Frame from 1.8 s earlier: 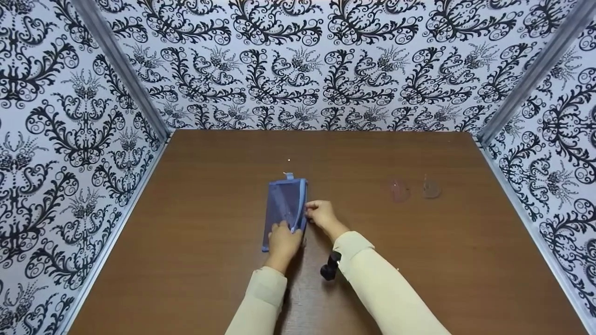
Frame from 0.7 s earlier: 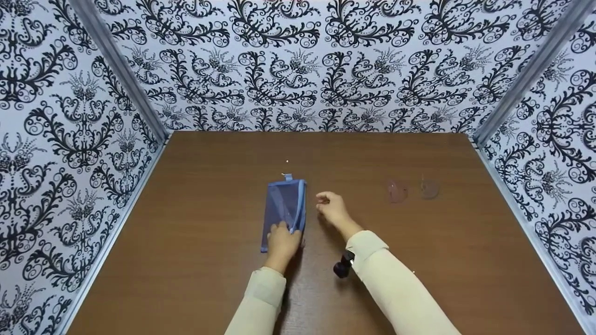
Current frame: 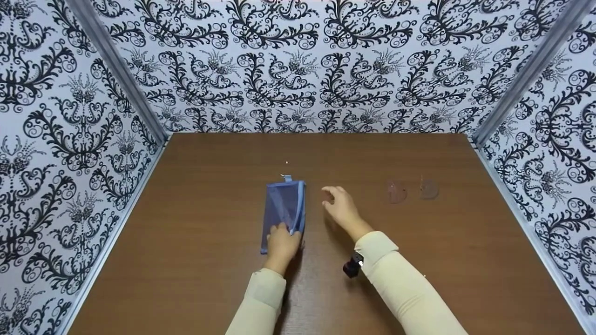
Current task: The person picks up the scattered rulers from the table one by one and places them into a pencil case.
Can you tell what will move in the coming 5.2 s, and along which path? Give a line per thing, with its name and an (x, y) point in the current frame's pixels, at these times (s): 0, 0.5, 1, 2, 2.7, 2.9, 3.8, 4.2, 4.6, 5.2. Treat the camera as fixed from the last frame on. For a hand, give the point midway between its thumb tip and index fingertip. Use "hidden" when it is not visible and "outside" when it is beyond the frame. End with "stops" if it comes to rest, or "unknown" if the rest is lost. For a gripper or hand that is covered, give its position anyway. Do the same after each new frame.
right hand: (324, 199) (332, 196) (340, 196) (361, 194) (376, 190) (379, 189) (398, 187) stops

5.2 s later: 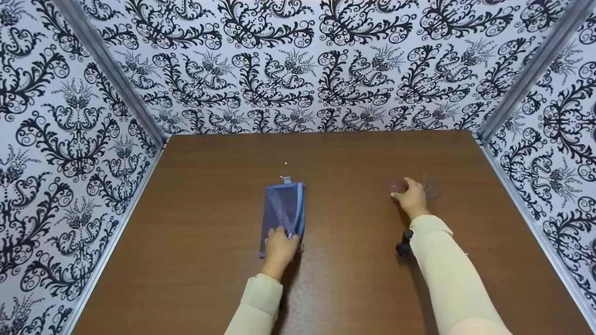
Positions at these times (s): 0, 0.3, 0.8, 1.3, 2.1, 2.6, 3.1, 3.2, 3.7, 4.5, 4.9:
pink transparent protractor: (397, 188) (396, 187) (397, 187) (397, 189) (396, 190) (396, 191) (394, 191) (394, 191) (394, 190) (389, 192) (383, 191)

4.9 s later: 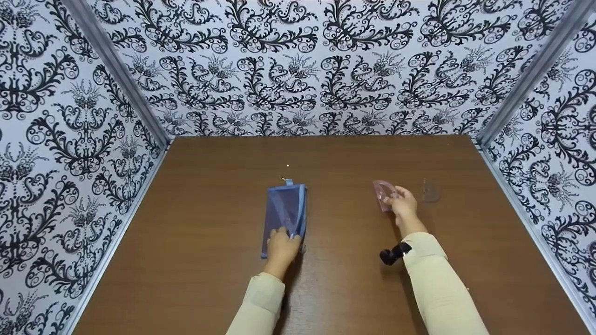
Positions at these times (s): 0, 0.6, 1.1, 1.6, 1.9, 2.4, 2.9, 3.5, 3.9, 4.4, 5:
pink transparent protractor: (384, 194) (376, 195) (372, 197) (363, 200) (358, 200) (350, 202) (344, 204) (337, 205) (329, 209) (321, 213) (315, 216)
right hand: (392, 196) (384, 197) (380, 199) (371, 203) (366, 202) (358, 204) (352, 206) (344, 208) (338, 211) (329, 215) (320, 217)

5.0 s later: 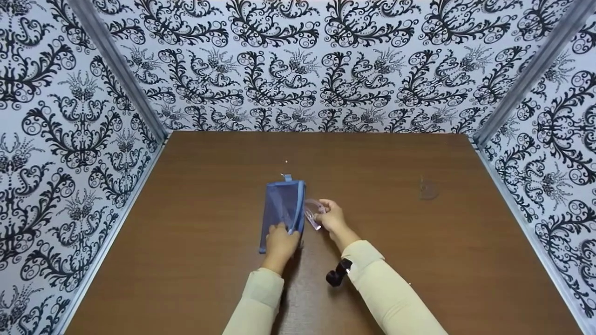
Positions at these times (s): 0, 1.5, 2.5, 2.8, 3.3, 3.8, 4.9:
pink transparent protractor: (313, 212) (302, 212) (303, 213) (302, 212) (300, 212) (298, 213) (293, 214)
right hand: (319, 213) (308, 212) (308, 211) (305, 209) (306, 208) (303, 209) (300, 214)

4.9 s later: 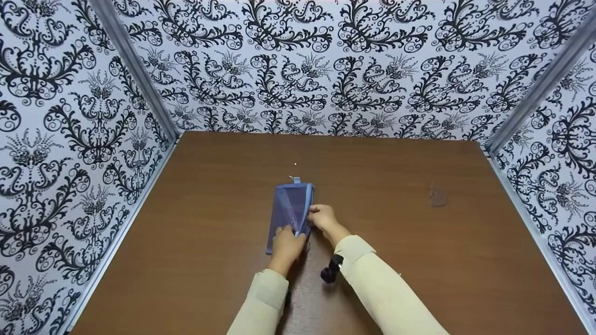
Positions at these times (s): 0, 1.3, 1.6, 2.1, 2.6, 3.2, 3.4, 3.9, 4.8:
right hand: (307, 217) (321, 208) (327, 205) (336, 202) (345, 201) (352, 199) (356, 199) (365, 200) (384, 198)

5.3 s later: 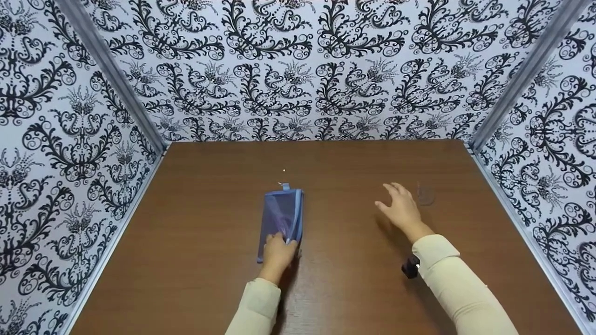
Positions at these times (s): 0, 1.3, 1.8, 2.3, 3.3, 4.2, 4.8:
right hand: (383, 197) (414, 185) (423, 184) (432, 186) (434, 194) stops

